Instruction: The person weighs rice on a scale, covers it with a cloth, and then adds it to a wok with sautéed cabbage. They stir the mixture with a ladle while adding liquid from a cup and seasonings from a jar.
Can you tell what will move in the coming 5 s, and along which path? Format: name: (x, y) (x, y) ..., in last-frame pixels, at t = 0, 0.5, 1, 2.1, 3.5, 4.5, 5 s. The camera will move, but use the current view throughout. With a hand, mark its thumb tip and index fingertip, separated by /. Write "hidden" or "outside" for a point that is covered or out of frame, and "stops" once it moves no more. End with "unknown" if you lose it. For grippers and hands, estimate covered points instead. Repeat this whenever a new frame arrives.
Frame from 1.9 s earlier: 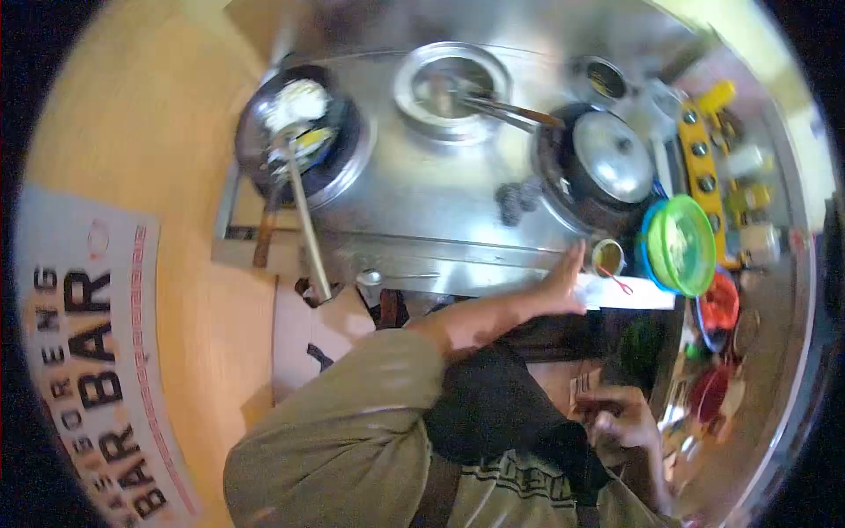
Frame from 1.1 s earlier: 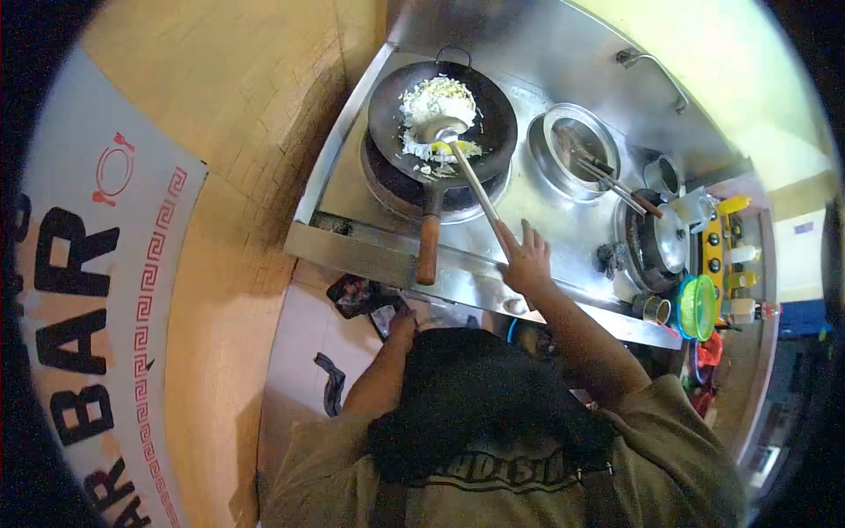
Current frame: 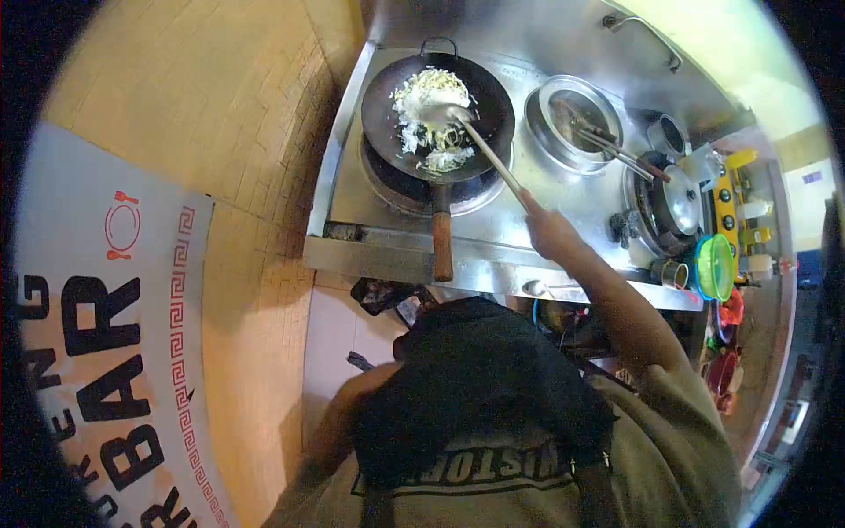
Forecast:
long-handled metal ladle: (491, 157) (504, 177) (503, 144) (471, 132) (506, 186) (523, 155) (494, 180)
left hand: (418, 381)/(422, 374) outside (485, 389)/(499, 373) (412, 308)/(420, 311) (470, 248)/(466, 258) (463, 244)/(459, 250) (452, 239)/(448, 243)
right hand: (536, 229)/(532, 194) (555, 232)/(543, 198) (555, 196)/(546, 166) (499, 192)/(499, 161) (555, 257)/(546, 218) (582, 211)/(566, 179) (535, 231)/(525, 195)

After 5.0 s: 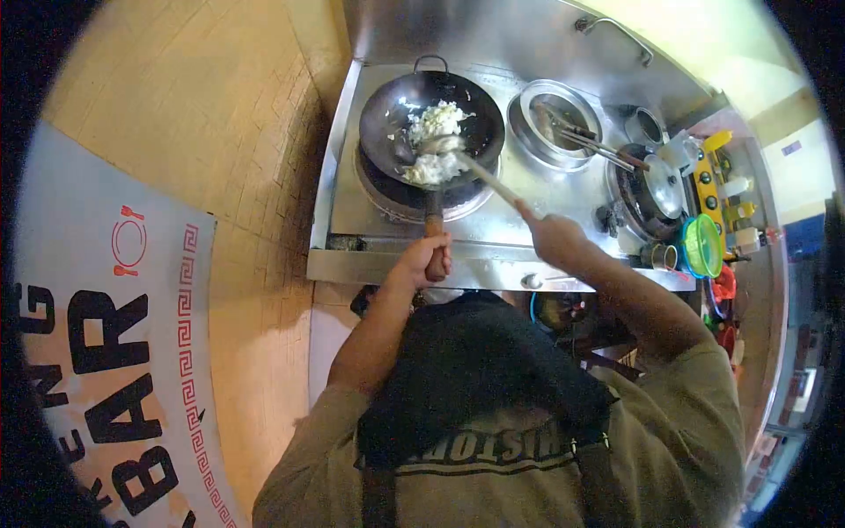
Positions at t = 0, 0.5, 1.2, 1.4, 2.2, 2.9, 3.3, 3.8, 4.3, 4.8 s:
long-handled metal ladle: (488, 180) (510, 162) (477, 159) (487, 164) (456, 141) (462, 134) (433, 150) (464, 113) (469, 151) (455, 167)
left hand: (452, 238)/(449, 243) (473, 240)/(469, 248) (449, 242)/(432, 219) (485, 222)/(478, 185) (491, 163)/(465, 169) (502, 145)/(487, 156) (482, 166)/(465, 178) (504, 126)/(487, 137) (506, 157)/(488, 165) (504, 184)/(488, 194)
right hand: (529, 224)/(517, 192) (576, 207)/(554, 182) (503, 198)/(500, 178) (518, 206)/(508, 194) (455, 204)/(485, 197) (479, 177)/(509, 173) (462, 210)/(491, 204) (480, 158)/(505, 157) (490, 183)/(517, 179) (484, 230)/(512, 223)

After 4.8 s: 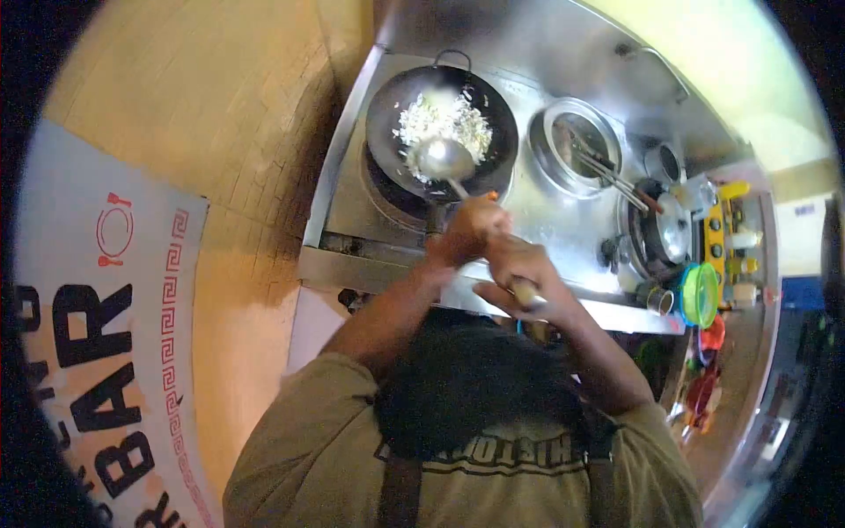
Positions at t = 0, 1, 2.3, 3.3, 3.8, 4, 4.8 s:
long-handled metal ladle: (467, 201) (478, 150) (524, 213) (504, 157) (536, 180) (525, 175) (485, 181)
black wok with wooden handle: (441, 135) (441, 135) (441, 135) (444, 142) (449, 154) (446, 144) (444, 139)
left hand: (515, 223)/(497, 230) (413, 323)/(407, 315) (436, 309)/(450, 314) (458, 272)/(455, 273) (474, 269)/(469, 277) (462, 266)/(458, 272) (453, 259)/(448, 262)
right hand: (488, 284)/(518, 283) (507, 220)/(509, 187) (567, 279)/(553, 239) (528, 227)/(530, 196) (611, 237)/(586, 207) (581, 238)/(573, 205) (522, 238)/(521, 208)

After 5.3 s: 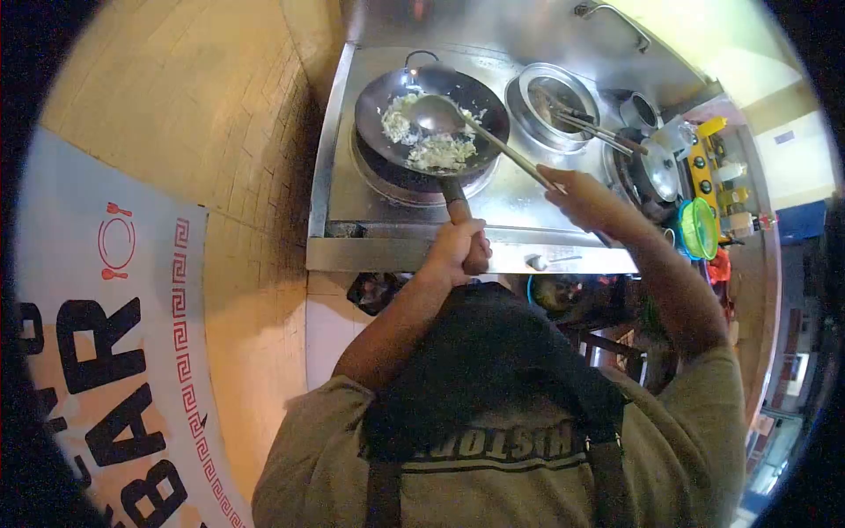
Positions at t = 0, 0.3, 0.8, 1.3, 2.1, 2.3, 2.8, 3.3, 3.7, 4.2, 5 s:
long-handled metal ladle: (502, 148) (504, 167) (465, 154) (539, 139) (493, 158) (496, 159) (507, 143) (476, 129) (468, 152) (515, 174) (452, 151)
left hand: (484, 223)/(480, 232) (473, 219)/(468, 226) (461, 219)/(457, 225) (473, 220)/(471, 228) (453, 218)/(453, 228) (451, 221)/(451, 229) (455, 219)/(454, 224) (456, 218)/(454, 226) (456, 219)/(453, 227) (473, 222)/(470, 228) (467, 224)/(464, 229)
right hand: (554, 196)/(542, 168) (564, 218)/(548, 186) (517, 209)/(504, 175) (606, 180)/(580, 151) (533, 192)/(526, 185) (532, 193)/(524, 191) (539, 168)/(537, 168) (520, 177)/(509, 146) (509, 201)/(500, 172) (576, 227)/(555, 191) (505, 209)/(488, 171)

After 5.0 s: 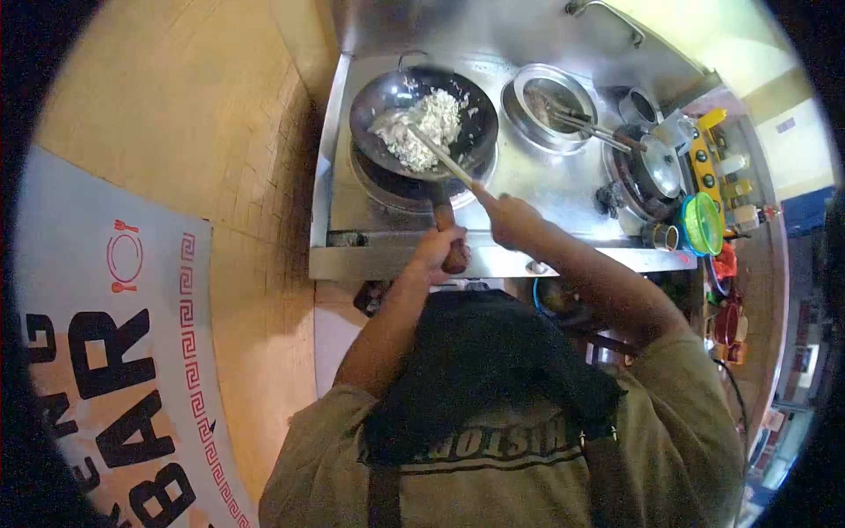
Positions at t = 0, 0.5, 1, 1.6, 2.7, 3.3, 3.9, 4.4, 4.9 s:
long-handled metal ladle: (444, 158) (535, 145) (482, 148) (463, 178) (488, 132) (478, 101) (450, 117) (486, 170) hidden
left hand: (462, 230)/(460, 235) (473, 231)/(470, 235) (455, 233)/(451, 231) (504, 205)/(486, 199) (524, 150)/(505, 158) (515, 110)/(496, 119) (483, 129)/(464, 140) (506, 187)/(500, 177) (504, 235)/(533, 199)
right hand: (499, 215)/(481, 177) (605, 181)/(575, 154) (518, 186)/(511, 164) (527, 281)/(515, 242) (513, 171)/(537, 168) (504, 133)/(526, 133) (473, 169)/(499, 165) (564, 250)/(554, 219) unknown

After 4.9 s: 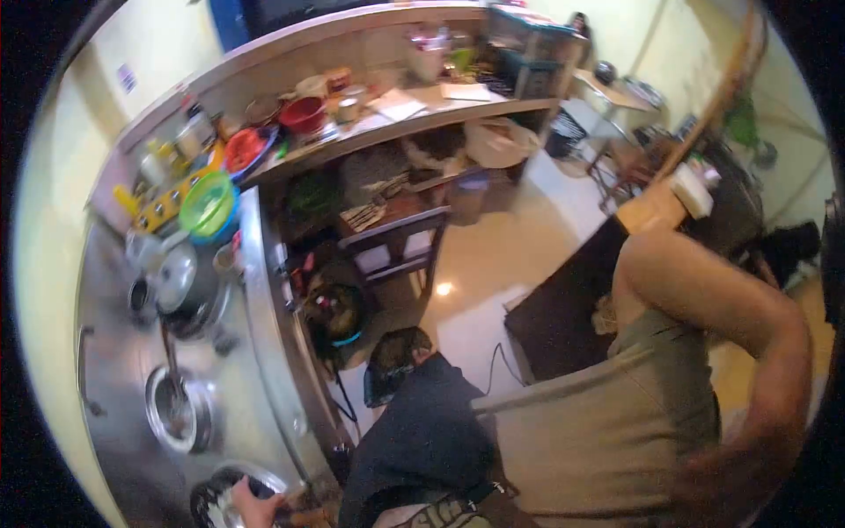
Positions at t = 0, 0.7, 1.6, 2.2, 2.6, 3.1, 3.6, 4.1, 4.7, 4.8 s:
long-handled metal ladle: hidden hidden hidden hidden hidden hidden hidden (270, 518) outside (235, 527)
left hand: (281, 496)/(244, 476) (438, 257)/(425, 234) (439, 230)/(422, 222) (441, 220)/(433, 211) (439, 220)/(432, 210) (444, 215)/(435, 206) (455, 347)/(436, 343) (417, 470)/(421, 465) (359, 472)/(356, 468) (364, 487)/(362, 483)
right hand: (670, 510)/outside (605, 209)/(606, 199) (610, 211)/(611, 205) (608, 211)/(608, 206) (609, 210)/(609, 205) (611, 209)/(610, 204) (553, 222)/(551, 222) (264, 477)/(265, 458) (238, 483)/(222, 491) (237, 473)/(225, 487)

